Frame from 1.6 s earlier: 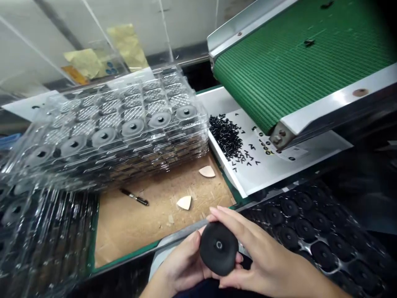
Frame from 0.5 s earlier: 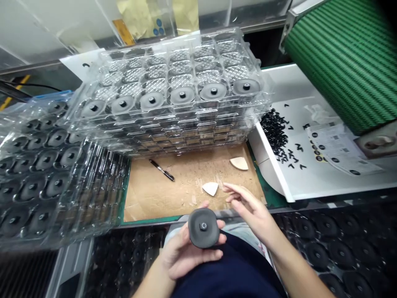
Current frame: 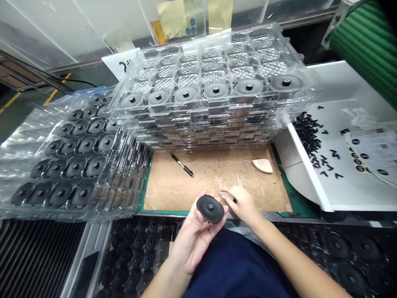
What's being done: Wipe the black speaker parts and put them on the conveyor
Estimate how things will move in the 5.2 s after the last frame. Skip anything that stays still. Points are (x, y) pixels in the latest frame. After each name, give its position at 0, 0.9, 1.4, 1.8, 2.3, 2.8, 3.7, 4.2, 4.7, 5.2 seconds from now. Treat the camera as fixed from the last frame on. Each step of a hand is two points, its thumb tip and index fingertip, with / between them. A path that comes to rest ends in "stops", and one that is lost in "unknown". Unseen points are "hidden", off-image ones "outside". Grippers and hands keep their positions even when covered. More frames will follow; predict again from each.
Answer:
black oval speaker part: (210, 209) (219, 218) (229, 222) (215, 214) (201, 207) (183, 206) (177, 211) (188, 222) (189, 242) (187, 201)
white wedge sponge: (225, 195) hidden hidden hidden (222, 175) (212, 173) (173, 224) (207, 220) (168, 221) (225, 200)
left hand: (201, 209)/(204, 192) (228, 222)/(229, 194) (228, 221)/(242, 203) unknown
right hand: (225, 194)/(221, 192) (232, 215)/(218, 208) (228, 205)/(211, 208) (218, 207)/(199, 203) (226, 195)/(230, 183) (209, 176)/(209, 170) (176, 220)/(167, 217) (204, 224)/(195, 218) (183, 224)/(163, 213) (224, 195)/(227, 194)

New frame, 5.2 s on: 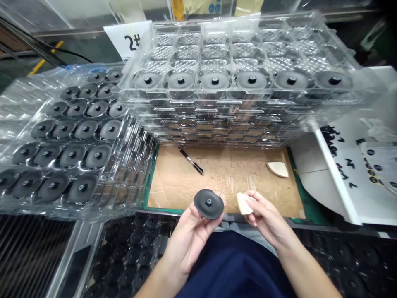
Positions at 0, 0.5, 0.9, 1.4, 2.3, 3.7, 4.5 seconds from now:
black oval speaker part: (208, 204) (206, 203) (207, 210) (208, 221) (210, 210) (216, 221) (213, 231)
white wedge sponge: (244, 204) (239, 211) (218, 230) (209, 199) (228, 221) (242, 232) (230, 189)
left hand: (197, 202)/(209, 195) (197, 204)/(202, 189) (211, 216)/(208, 192) (214, 229)/(213, 197) (209, 211)/(204, 186) (210, 227)/(215, 196) (201, 238)/(199, 191)
right hand: (245, 199)/(245, 197) (240, 207)/(240, 200) (215, 222)/(200, 215) (224, 217)/(206, 200) (234, 224)/(218, 214) (243, 232)/(230, 229) (242, 200)/(234, 194)

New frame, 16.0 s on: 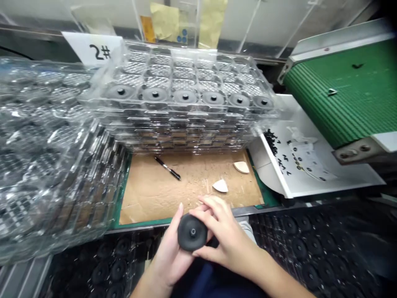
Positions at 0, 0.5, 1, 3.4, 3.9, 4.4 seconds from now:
black oval speaker part: (192, 233) (208, 217) (248, 226) hidden hidden (301, 200)
left hand: (188, 206)/(207, 204) (199, 215)/(195, 197) (228, 213)/(236, 220) unknown
right hand: (195, 254)/(191, 215) (207, 240)/(216, 201) (261, 251)/(260, 206) unknown

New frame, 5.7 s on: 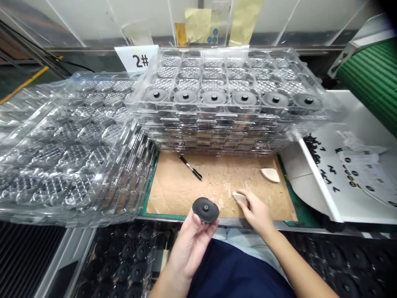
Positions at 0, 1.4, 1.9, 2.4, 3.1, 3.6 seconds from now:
black oval speaker part: (205, 209) (244, 246) (227, 217) (223, 217) (230, 225) (238, 231)
white wedge sponge: (239, 198) (230, 218) (243, 197) (242, 183) (235, 242) (245, 242)
left hand: (198, 213)/(204, 201) (247, 248)/(239, 224) (223, 222)/(218, 200) (215, 218)/(213, 200) (240, 248)/(226, 205) (239, 253)/(228, 203)
right hand: (239, 199)/(237, 192) (246, 233)/(225, 242) (243, 197)/(243, 185) (242, 182)/(238, 181) (243, 243)/(226, 232) (272, 248)/(254, 232)

